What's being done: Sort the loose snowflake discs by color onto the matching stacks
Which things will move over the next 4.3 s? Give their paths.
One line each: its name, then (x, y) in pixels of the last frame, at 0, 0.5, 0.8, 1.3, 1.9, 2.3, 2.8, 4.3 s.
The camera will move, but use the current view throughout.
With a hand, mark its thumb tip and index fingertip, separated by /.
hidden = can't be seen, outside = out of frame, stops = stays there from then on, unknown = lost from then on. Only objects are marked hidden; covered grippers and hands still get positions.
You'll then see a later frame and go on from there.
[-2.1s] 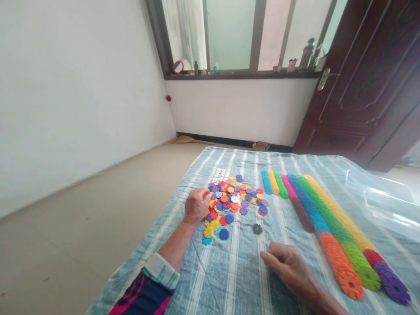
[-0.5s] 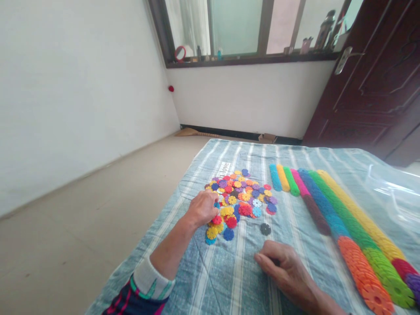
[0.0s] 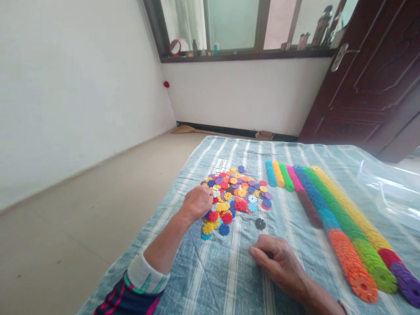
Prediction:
turquoise snowflake disc: (226, 200) (241, 197) (273, 182) (275, 178) (275, 176) (276, 175) (277, 175) (279, 182)
left hand: (210, 197)/(212, 204) (234, 194)/(237, 200) (263, 182)/(266, 187) (268, 177)/(271, 179) (272, 182)/(267, 176) (271, 180)/(267, 177) (272, 180)/(267, 177) (205, 226)/(196, 230)
right hand: (251, 249)/(265, 266) (247, 247)/(261, 260) (245, 246)/(259, 256) (244, 244)/(260, 255) (243, 244)/(259, 254) (241, 244)/(258, 256) (240, 244)/(255, 256) (247, 245)/(262, 259)

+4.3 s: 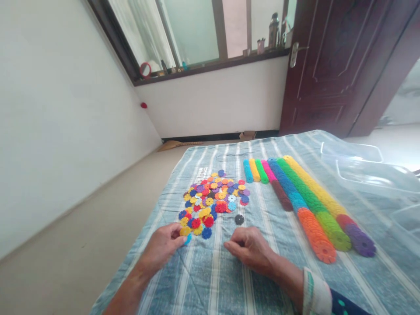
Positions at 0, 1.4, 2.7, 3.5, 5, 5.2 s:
turquoise snowflake disc: (188, 240) (247, 177) (250, 177) (250, 176) (249, 182) (249, 182)
left hand: (188, 237)/(181, 242) (244, 178)/(247, 177) (252, 179)/(246, 177) (252, 178)/(246, 176) (198, 206)/(200, 209) (200, 207)/(200, 211)
right hand: (228, 245)/(242, 253) (223, 244)/(235, 252) (224, 245)/(235, 252) (225, 245)/(237, 250) (228, 242)/(243, 254) (229, 235)/(238, 249)

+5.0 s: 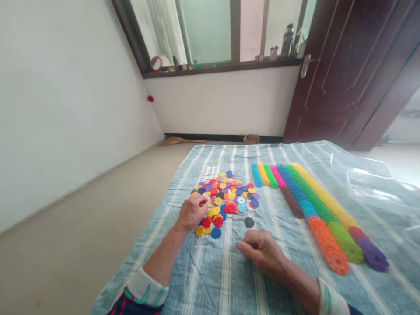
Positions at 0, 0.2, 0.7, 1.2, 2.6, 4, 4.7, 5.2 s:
left hand: (206, 204)/(208, 208) (208, 205)/(208, 209) (196, 198)/(200, 200) (214, 202)/(211, 190) (223, 203)/(218, 198) (219, 196)/(221, 200) (229, 205)/(231, 208) (226, 206)/(226, 210)
right hand: (239, 243)/(253, 256) (240, 236)/(249, 251) (219, 233)/(219, 225) (226, 224)/(223, 228) (239, 212)/(234, 211) (237, 208)/(232, 207) (237, 206)/(233, 210) (242, 203)/(236, 202)

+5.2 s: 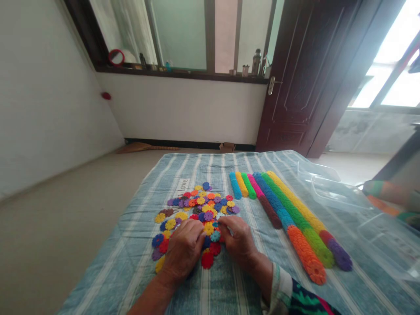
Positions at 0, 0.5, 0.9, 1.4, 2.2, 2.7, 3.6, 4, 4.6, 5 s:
turquoise snowflake disc: (219, 226) (242, 193) (239, 198) stops
black snowflake disc: hidden (230, 245) (230, 245) (230, 245) (230, 245) (230, 245) (228, 254) (225, 265) (226, 270) (226, 270)
right hand: (223, 223)/(217, 223) (246, 191)/(241, 191) (243, 194)/(239, 198) (239, 196)/(240, 197) (231, 228)/(231, 216) (225, 230)/(223, 218) (224, 256)/(216, 252) (228, 292)/(216, 287) (227, 283)/(224, 293) (227, 281)/(225, 293)

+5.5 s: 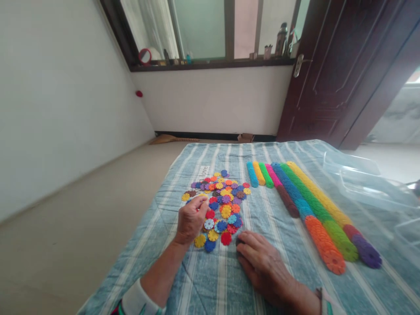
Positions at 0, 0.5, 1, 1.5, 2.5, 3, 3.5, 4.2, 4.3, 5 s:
left hand: (207, 202)/(209, 200) (205, 201)/(206, 198) (198, 198)/(200, 199) (204, 204)/(206, 204) (220, 222)/(220, 226) (211, 206)/(210, 210) (208, 205)/(206, 208) (207, 204)/(208, 204) stops
right hand: (242, 254)/(237, 260) (243, 254)/(237, 260) (244, 256)/(236, 259) (243, 255)/(236, 259) (243, 256)/(236, 259) (244, 256)/(235, 257) (244, 255)/(234, 255) (241, 248)/(235, 252) (241, 247)/(234, 252) (240, 244)/(236, 250)

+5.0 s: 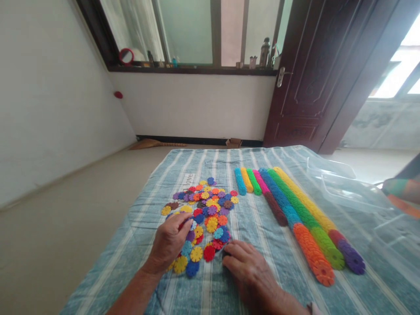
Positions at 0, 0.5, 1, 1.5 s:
right hand: (228, 265)/(224, 273) (234, 258)/(225, 264) (234, 262)/(224, 265) (235, 262)/(224, 267)

